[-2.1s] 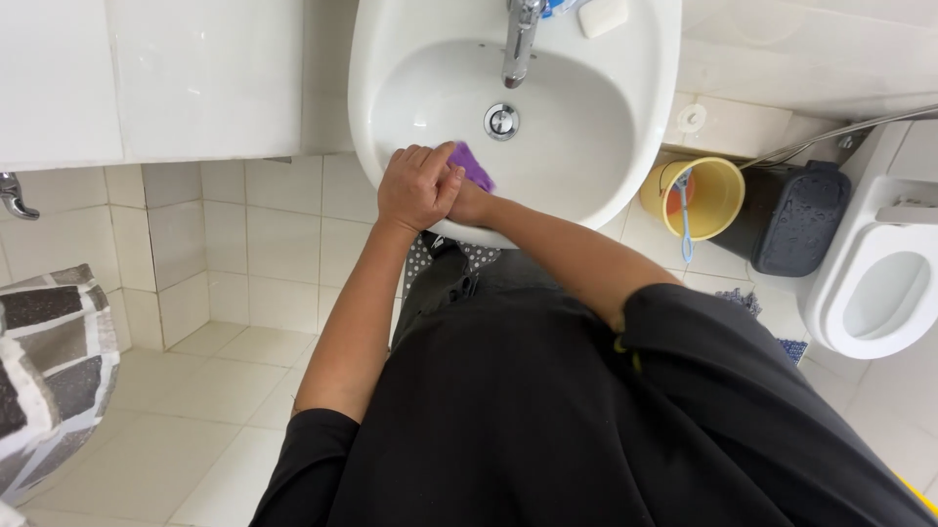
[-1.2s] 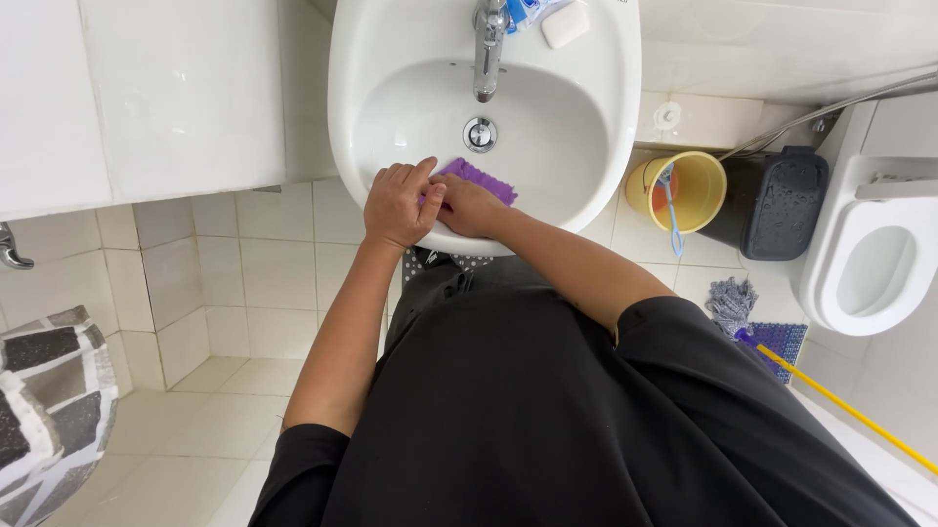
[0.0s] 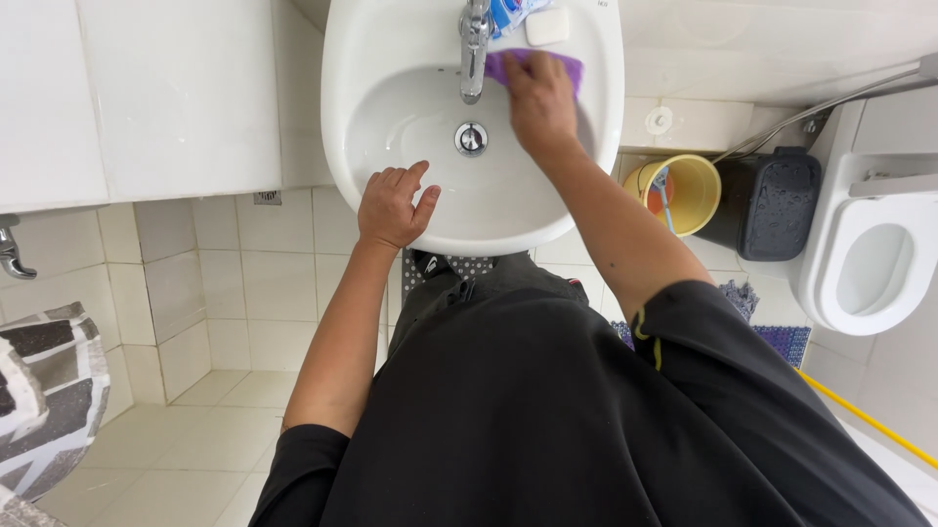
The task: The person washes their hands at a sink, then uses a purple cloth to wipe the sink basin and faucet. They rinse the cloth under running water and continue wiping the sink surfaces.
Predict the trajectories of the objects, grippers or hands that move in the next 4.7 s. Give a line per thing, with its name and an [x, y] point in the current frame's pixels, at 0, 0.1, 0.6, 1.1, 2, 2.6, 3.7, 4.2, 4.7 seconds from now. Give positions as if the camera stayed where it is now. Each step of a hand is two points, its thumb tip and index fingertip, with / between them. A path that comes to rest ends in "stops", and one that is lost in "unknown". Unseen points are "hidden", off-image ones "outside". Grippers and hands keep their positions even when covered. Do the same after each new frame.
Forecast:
purple cloth: [536, 69] [566, 76] [498, 184] [542, 192] [498, 220] [536, 135] [435, 143] [509, 206] [471, 200]
right hand: [510, 81]/[505, 57] [549, 89]/[546, 58] [461, 211]/[471, 205] [523, 221]/[520, 221] [454, 237]/[462, 231] [509, 173]/[505, 136] [443, 174]/[418, 156] [526, 198]/[502, 190] [454, 217]/[458, 208]

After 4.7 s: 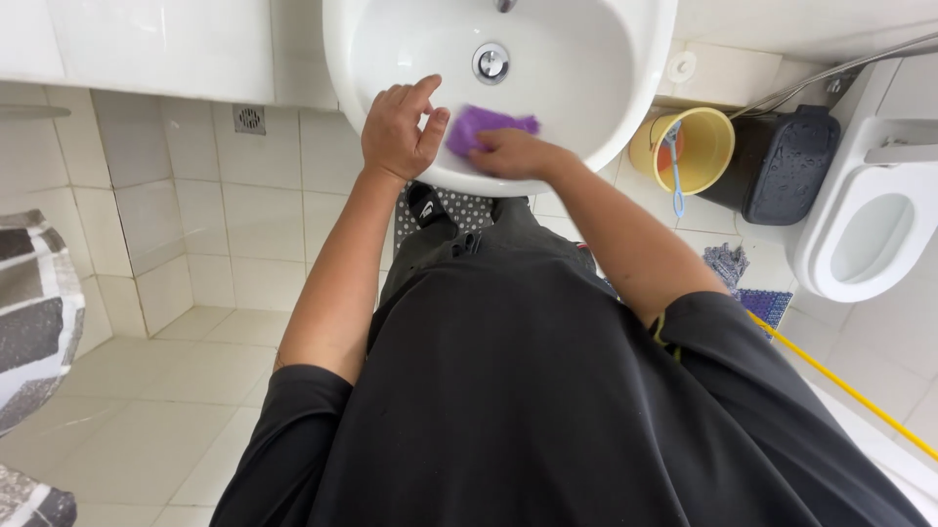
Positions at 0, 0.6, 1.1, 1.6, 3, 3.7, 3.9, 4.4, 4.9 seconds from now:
purple cloth: [487, 132] [546, 162] [434, 122] [571, 104] outside outside [412, 108] outside outside
left hand: [448, 106]/[439, 81] [434, 99]/[427, 67] [396, 92]/[401, 63] [408, 96]/[413, 74] [311, 144]/[316, 101] [296, 131]/[299, 83] [357, 94]/[363, 42] [504, 85]/[504, 58] [503, 103]/[494, 79]
right hand: [468, 149]/[470, 141] [534, 196]/[521, 151] [379, 154]/[381, 124] [550, 139]/[576, 142] outside [288, 54]/outside [386, 164]/[365, 124] [635, 60]/[624, 27] outside

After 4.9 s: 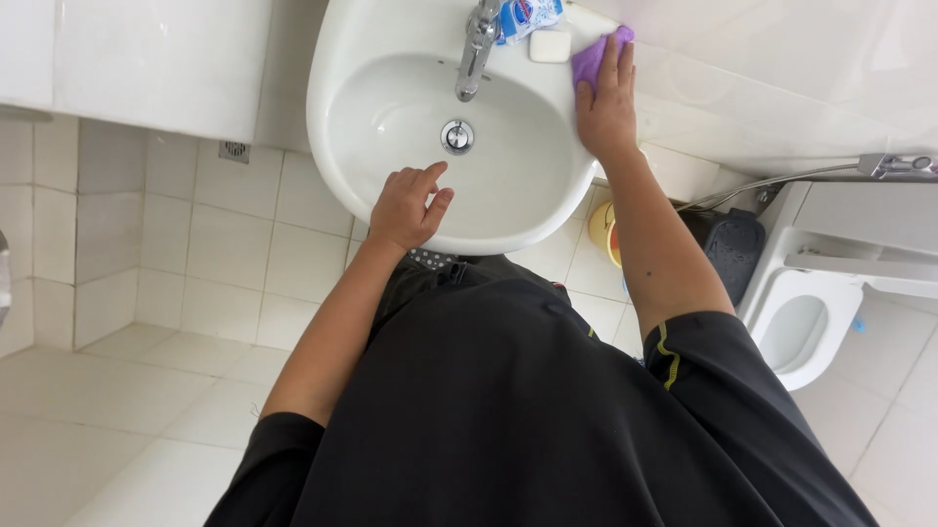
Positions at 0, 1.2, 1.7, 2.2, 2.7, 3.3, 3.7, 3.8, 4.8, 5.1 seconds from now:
purple cloth: [599, 57] [525, 127] [463, 178] [459, 126] [521, 170] [530, 169] [523, 164] [516, 165] [431, 123] [499, 121]
left hand: [450, 189]/[444, 167] [404, 170]/[398, 147] [409, 178]/[392, 147] stops
right hand: [586, 85]/[617, 36] [485, 161]/[493, 125] [426, 217]/[439, 194] [463, 162]/[449, 129] [479, 182]/[460, 133] [477, 171]/[459, 130] [484, 180]/[471, 128] [487, 185]/[481, 130] [404, 170]/[394, 137] [469, 152]/[469, 138]

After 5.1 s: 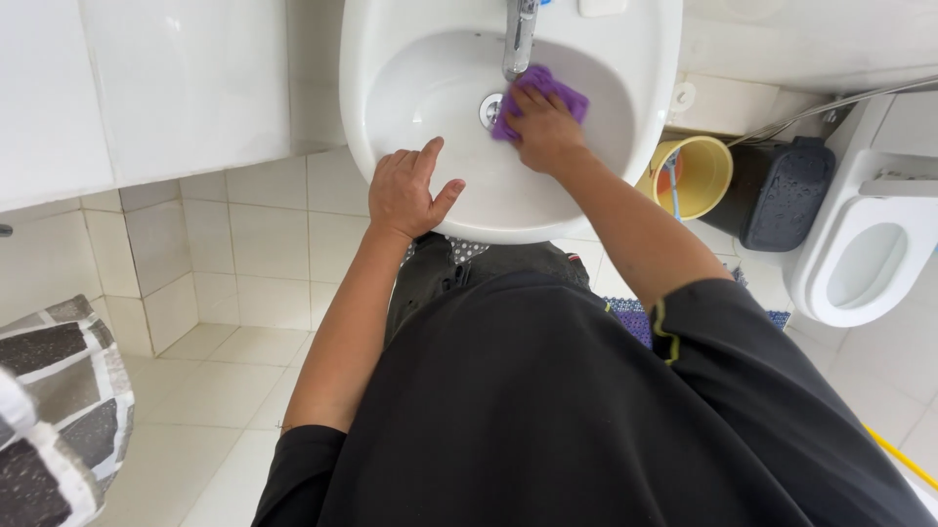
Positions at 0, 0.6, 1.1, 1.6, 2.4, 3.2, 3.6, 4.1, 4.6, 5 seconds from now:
purple cloth: [541, 102] [451, 175] [487, 177] [563, 186] [575, 169] [505, 145] [463, 111] [488, 198] [503, 207] [501, 201]
left hand: [464, 180]/[437, 141] [467, 185]/[442, 136] [461, 176]/[436, 130] [461, 160]/[444, 134] [531, 12]/[517, 36] [488, 129]/[470, 151] [442, 181]/[427, 183] [444, 178]/[423, 180] [437, 171]/[423, 176] [432, 173]/[421, 170]
right hand: [511, 140]/[508, 124] [435, 199]/[428, 195] [444, 192]/[451, 178] [513, 212]/[521, 201] [541, 192]/[541, 184] [507, 123]/[501, 113] [485, 78]/[469, 76] [467, 228]/[465, 208] [512, 223]/[488, 214] [413, 190]/[410, 181]

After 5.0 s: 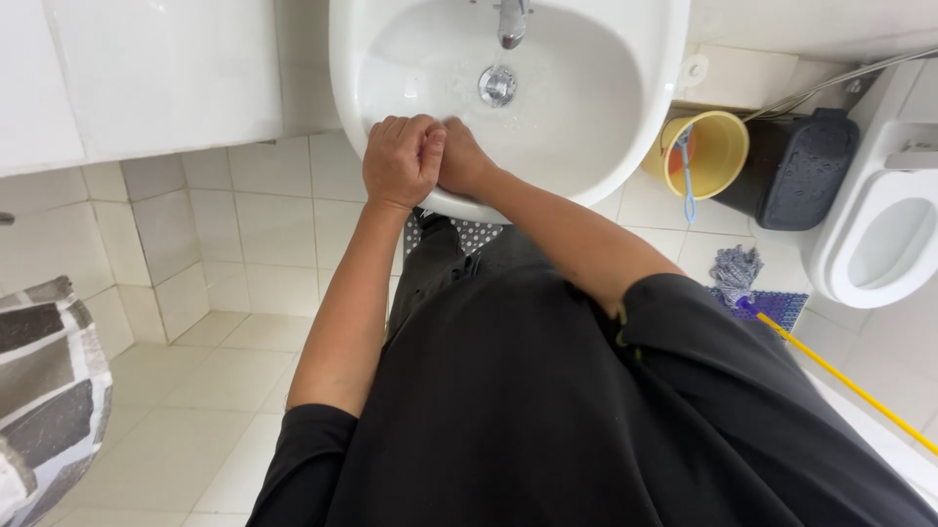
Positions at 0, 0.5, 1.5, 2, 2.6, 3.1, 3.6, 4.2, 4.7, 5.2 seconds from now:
purple cloth: [515, 166] [513, 157] [455, 164] [515, 165] [576, 142] [548, 123] [550, 132] [459, 151] [583, 145] [574, 176]
left hand: [442, 130]/[431, 128] [438, 128]/[430, 121] [444, 117]/[438, 106] [570, 20]/[541, 13] [435, 124]/[416, 96] [437, 127]/[412, 103] [440, 126]/[415, 102] [438, 122]/[416, 102] [448, 122]/[429, 102] [443, 116]/[427, 96]
right hand: [422, 155]/[419, 146] [504, 163]/[522, 165] [449, 170]/[460, 163] [506, 174]/[510, 159] [535, 185]/[549, 168] [518, 150]/[498, 96] [521, 147]/[506, 94] [448, 186]/[433, 148] [550, 169]/[548, 139] [537, 201]/[537, 189]

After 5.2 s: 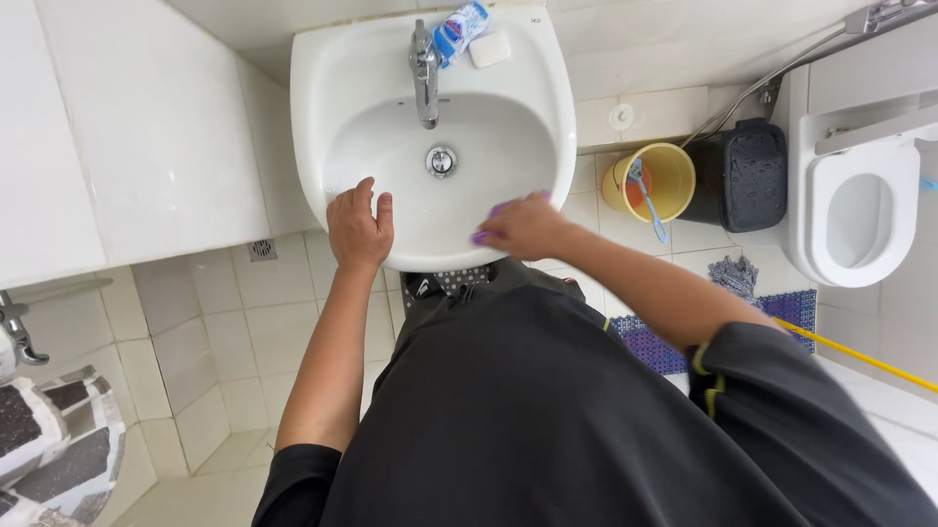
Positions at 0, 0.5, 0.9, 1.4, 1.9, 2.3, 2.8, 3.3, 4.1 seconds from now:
purple cloth: [507, 218] [550, 143] [542, 84] [535, 51] [562, 130] [546, 88] [562, 128] [554, 186] [393, 211]
left hand: [387, 194]/[373, 182] [386, 192]/[371, 180] [389, 194]/[371, 182] [392, 200]/[376, 189] [397, 195]/[381, 184] [397, 200]/[381, 189] [404, 197]/[389, 184] [409, 194]/[398, 179] [341, 198]/[339, 161]
right hand: [479, 244]/[482, 236] [539, 191]/[541, 182] [535, 118]/[549, 118] [545, 75]/[527, 43] [564, 159]/[567, 123] [549, 111]/[549, 74] [561, 148]/[585, 112] [534, 205]/[567, 167] [386, 240]/[357, 203]

